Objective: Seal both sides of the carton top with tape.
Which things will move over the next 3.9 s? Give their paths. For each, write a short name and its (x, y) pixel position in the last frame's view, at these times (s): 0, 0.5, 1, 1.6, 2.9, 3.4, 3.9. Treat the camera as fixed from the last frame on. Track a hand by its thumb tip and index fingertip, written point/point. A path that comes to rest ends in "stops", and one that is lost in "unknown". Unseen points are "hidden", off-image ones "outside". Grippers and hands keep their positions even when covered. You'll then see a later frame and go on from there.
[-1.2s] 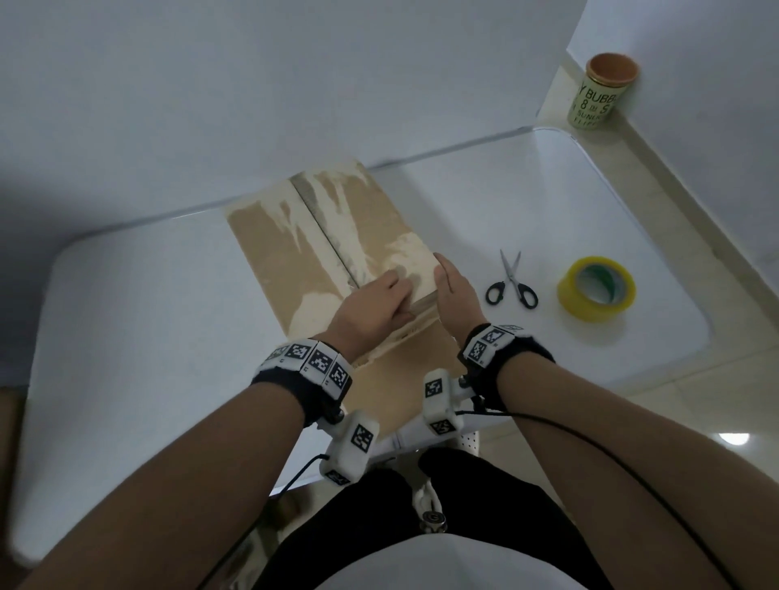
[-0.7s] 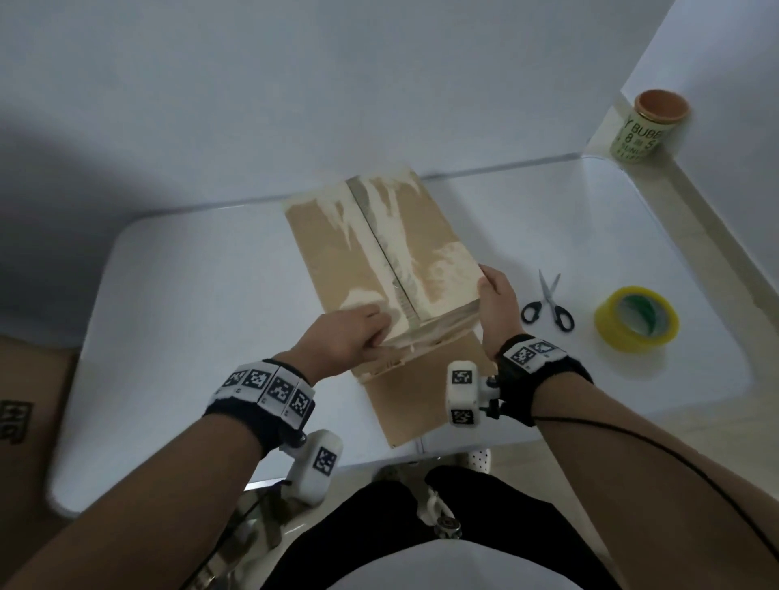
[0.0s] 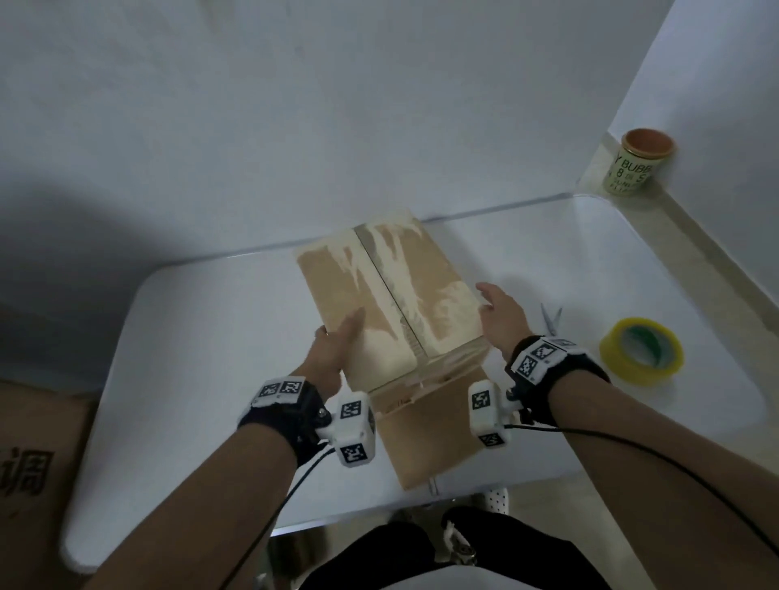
brown cardboard carton: (394, 316) (388, 284) (385, 278) (371, 267) (403, 274) (390, 248) (379, 225)
left hand: (359, 305)/(338, 328) (366, 278)/(336, 263) (405, 300)/(418, 252) (369, 275)/(371, 235) (326, 304)/(332, 306) unknown
right hand: (486, 306)/(478, 285) (457, 317)/(450, 314) (440, 343)/(447, 340) (473, 231)/(479, 213) (491, 242)/(486, 268) unknown

